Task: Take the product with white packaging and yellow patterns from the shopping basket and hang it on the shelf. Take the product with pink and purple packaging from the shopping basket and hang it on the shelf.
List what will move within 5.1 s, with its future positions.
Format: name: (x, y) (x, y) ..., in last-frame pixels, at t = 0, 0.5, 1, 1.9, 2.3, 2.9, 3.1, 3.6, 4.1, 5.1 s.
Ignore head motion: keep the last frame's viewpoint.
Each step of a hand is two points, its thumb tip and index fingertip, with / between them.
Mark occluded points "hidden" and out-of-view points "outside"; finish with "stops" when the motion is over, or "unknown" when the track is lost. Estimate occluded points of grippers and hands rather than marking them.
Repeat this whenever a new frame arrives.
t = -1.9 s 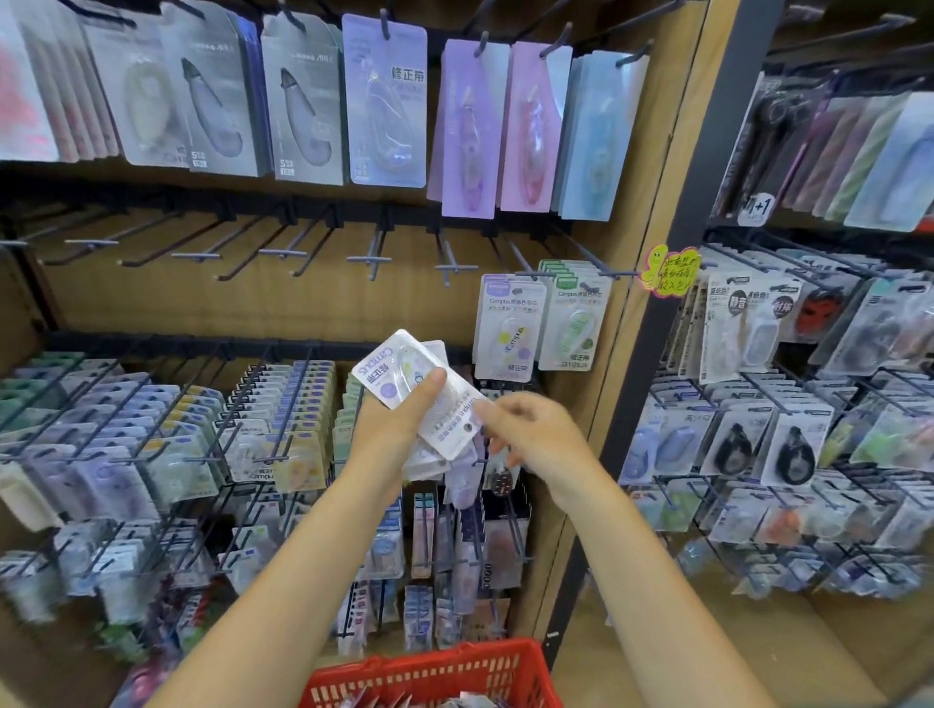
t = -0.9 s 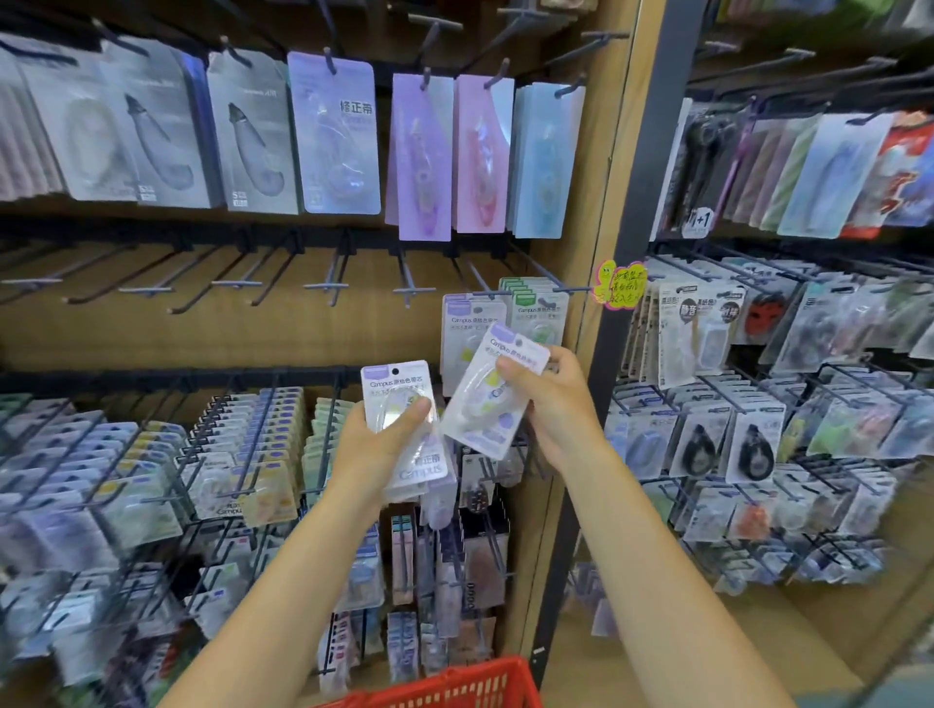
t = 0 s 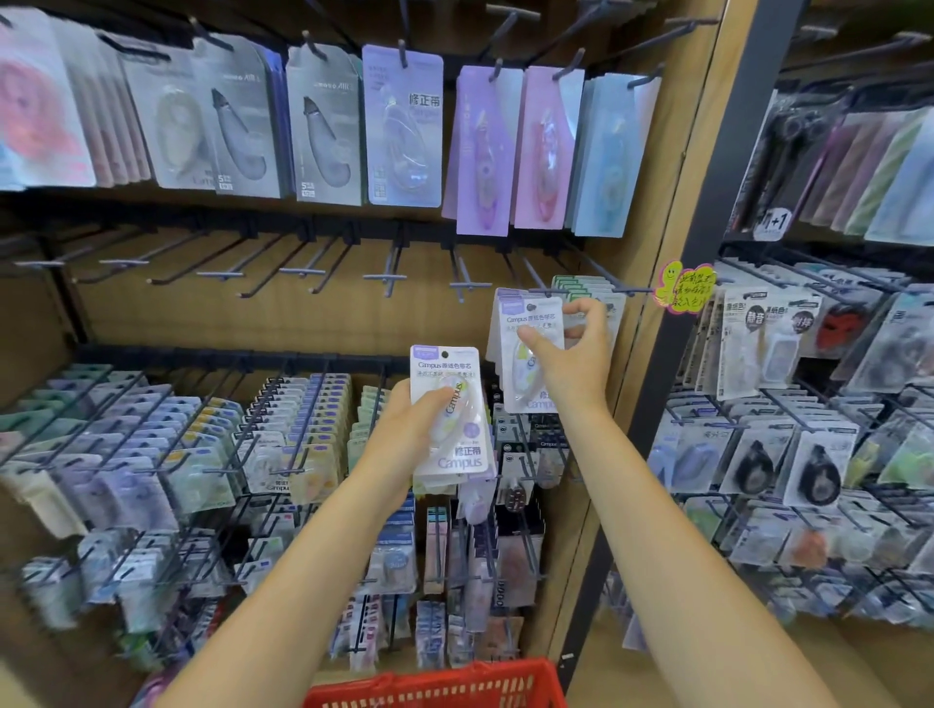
white and yellow correction tape pack: (448, 410) (470, 393) (541, 359) (529, 343) (537, 322) (537, 322) hidden hidden hidden hidden
white and yellow correction tape pack: hidden (428, 370) (464, 398) (471, 394) (486, 398) (533, 374) (536, 371) (531, 356) (521, 337) hidden
left hand: (447, 387)/(440, 379) (476, 380)/(452, 363) (467, 377)/(460, 360) (472, 382)/(465, 366) (471, 368)/(479, 370) (509, 368)/(485, 345) (526, 371)/(511, 349) (523, 352)/(497, 320) (506, 354)/(494, 313) outside/(386, 699)
right hand: (521, 324)/(557, 312) (491, 380)/(492, 393) (553, 340)/(547, 339) (527, 330)/(535, 307) (513, 381)/(507, 382) (551, 367)/(557, 346) (539, 345)/(554, 327) (543, 333)/(551, 310) (535, 363)/(548, 315) outside

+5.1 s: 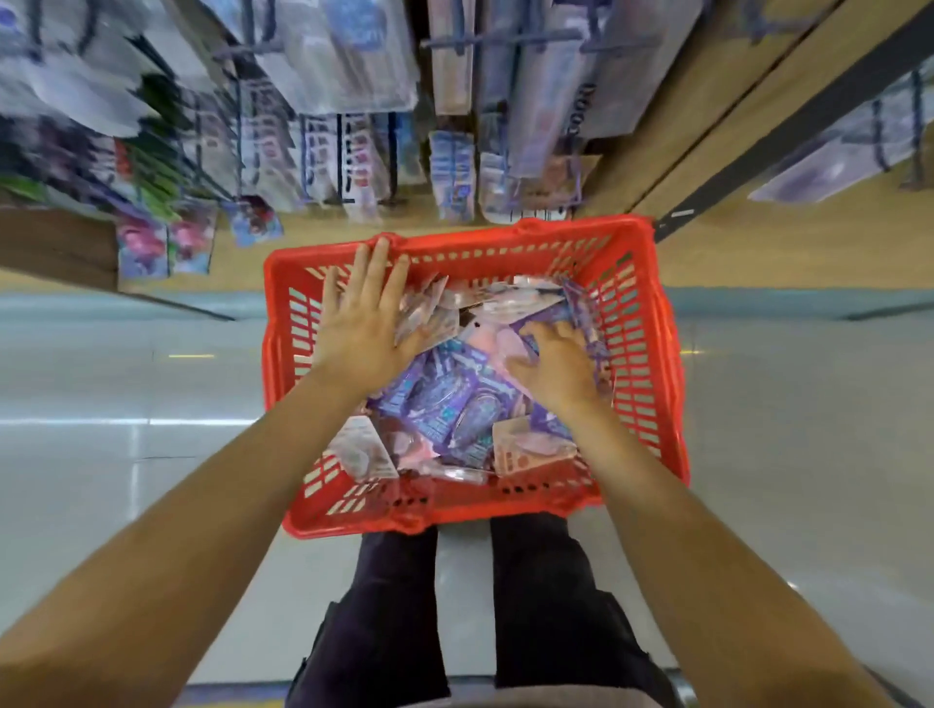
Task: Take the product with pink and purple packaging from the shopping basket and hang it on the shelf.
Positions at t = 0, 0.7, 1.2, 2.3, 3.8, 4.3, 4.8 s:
pink correction tape pack: (493, 347) (507, 357) (521, 397) (566, 319) (511, 322) (503, 341) (495, 339)
left hand: (425, 325)/(395, 266) (439, 320)/(410, 266) (442, 319)/(411, 263) (481, 300)/(452, 242) (466, 308)/(451, 255) stops
right hand: (505, 364)/(522, 330) (494, 368)/(501, 332) (514, 407)/(524, 369) (567, 305)/(579, 296) (503, 291)/(569, 277) (497, 320)/(536, 289) (484, 311)/(521, 293)

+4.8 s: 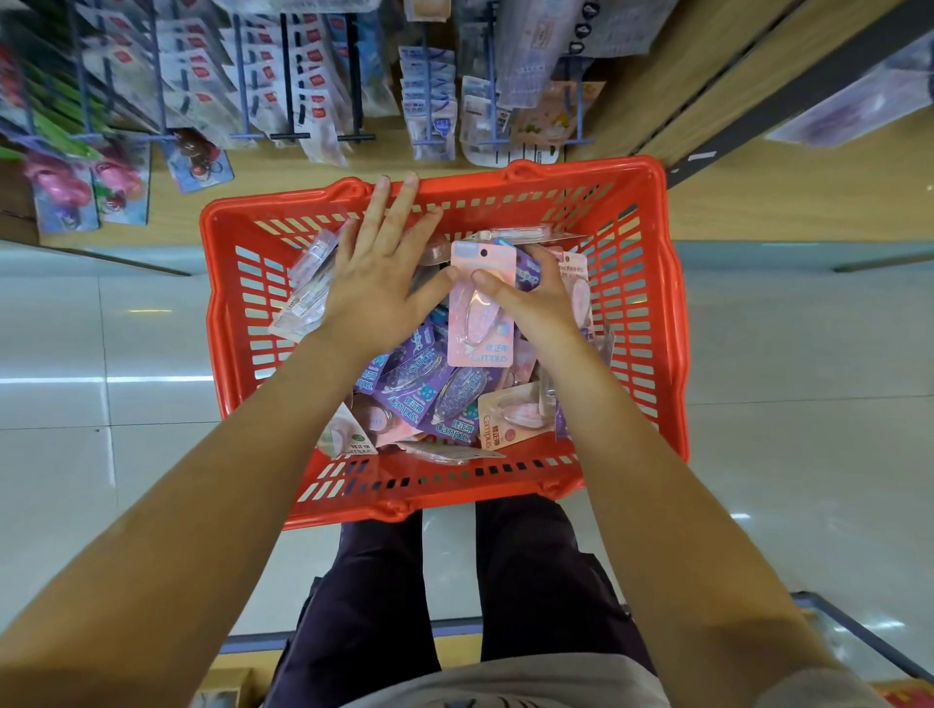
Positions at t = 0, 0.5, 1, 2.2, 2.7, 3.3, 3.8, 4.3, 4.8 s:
pink correction tape pack: (482, 304) (495, 303) (543, 343) (540, 433) hidden hidden hidden hidden hidden
white and pink correction tape pack: hidden hidden (513, 266) (440, 310) hidden hidden hidden hidden hidden
left hand: (455, 266)/(433, 213) (457, 263)/(436, 209) (515, 306)/(480, 249) (579, 491)/(470, 273) unknown
right hand: (470, 273)/(511, 250) (476, 271)/(508, 244) (534, 315)/(553, 269) (527, 316)/(564, 271) unknown

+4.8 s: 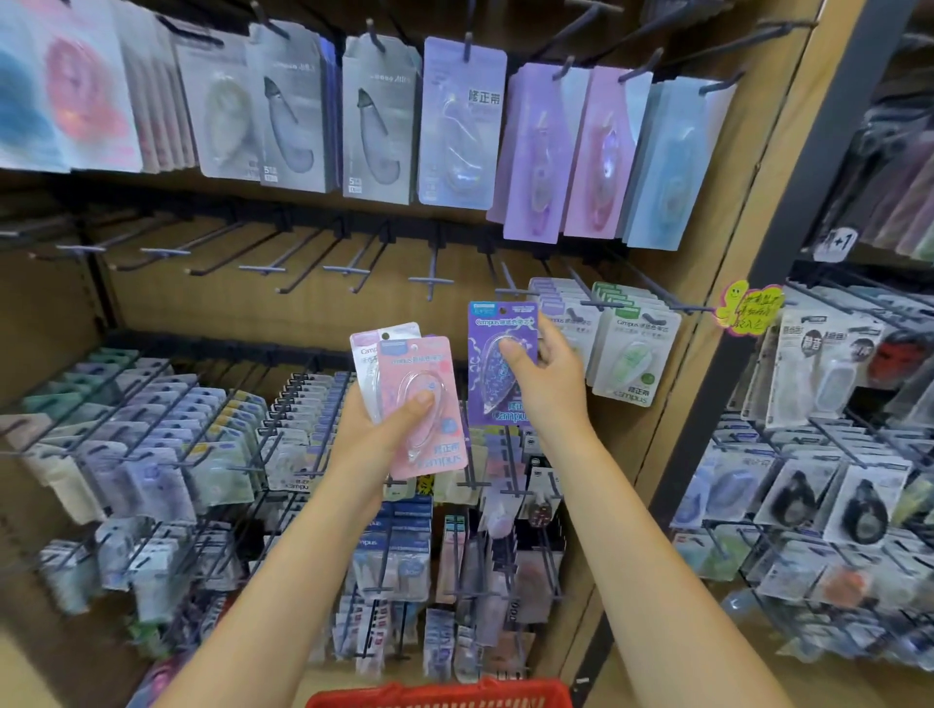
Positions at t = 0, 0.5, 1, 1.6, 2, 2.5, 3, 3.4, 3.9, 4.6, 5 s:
pink correction tape pack: (422, 406) (420, 398) (428, 393) (432, 350) (426, 325) stops
purple correction tape pack: (501, 363) (499, 329) (493, 339) (493, 339) (493, 339) (493, 339) (493, 339) (493, 339) hidden hidden hidden
white and pink correction tape pack: (371, 368) (371, 363) (378, 364) (341, 389) (366, 391) (448, 376) (365, 343) (359, 319) stops
purple correction tape pack: hidden hidden hidden (391, 393) (331, 367) (358, 389) (289, 379) (337, 377) (500, 368) (501, 364) (497, 344)
left hand: (439, 397)/(408, 370) (434, 387)/(410, 365) (411, 367)/(401, 358) (346, 383)/(341, 361) (370, 400)/(361, 376) (355, 388)/(356, 374) (272, 376)/(276, 366) (321, 377)/(324, 371) (486, 362)/(495, 361) (491, 352)/(493, 350) (484, 350)/(471, 300)
right hand: (507, 338)/(525, 308) (493, 360)/(485, 349) (432, 378)/(440, 378) (434, 330)/(450, 327) (409, 376)/(405, 391) (454, 365)/(449, 359) (366, 325)/(367, 323) (387, 353)/(382, 356) (510, 373)/(505, 373) (517, 358)/(536, 340) (504, 349)/(520, 302)

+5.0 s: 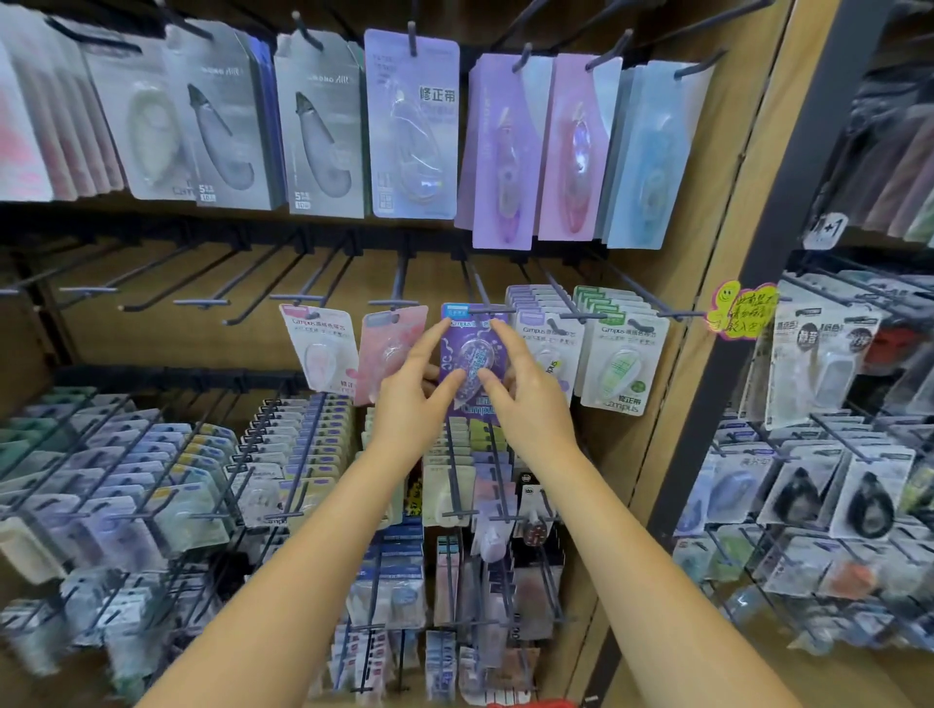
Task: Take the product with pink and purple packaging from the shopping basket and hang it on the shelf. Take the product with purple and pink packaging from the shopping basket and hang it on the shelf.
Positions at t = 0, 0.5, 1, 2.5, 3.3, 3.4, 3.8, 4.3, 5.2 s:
left hand: (460, 369)/(443, 316) (446, 576)/(437, 564) outside outside outside outside outside outside outside
right hand: (481, 367)/(495, 315) (511, 563)/(508, 558) outside outside outside outside outside outside outside

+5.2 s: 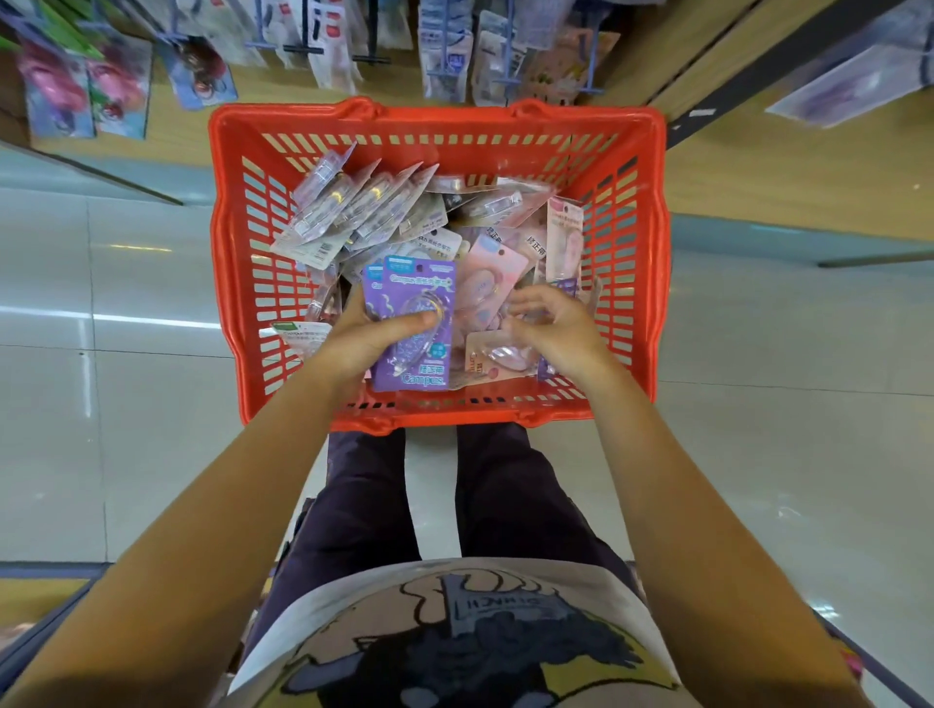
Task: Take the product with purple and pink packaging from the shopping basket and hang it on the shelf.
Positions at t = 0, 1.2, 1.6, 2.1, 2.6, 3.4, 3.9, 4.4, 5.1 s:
bunch of purple correction tape packs: (412, 324) (399, 314) (395, 317) (401, 174) hidden hidden hidden hidden hidden
pink correction tape pack: (486, 283) (506, 272) (513, 268) (506, 127) hidden hidden hidden hidden hidden
white and pink correction tape pack: hidden (469, 277) (477, 281) (593, 183) hidden hidden hidden hidden hidden
left hand: (442, 325)/(420, 289) (418, 304)/(395, 280) (421, 308)/(396, 282) (439, 154)/(412, 91) unknown
right hand: (503, 322)/(507, 300) (478, 266)/(518, 252) (469, 283)/(482, 267) (605, 173)/(592, 104) unknown

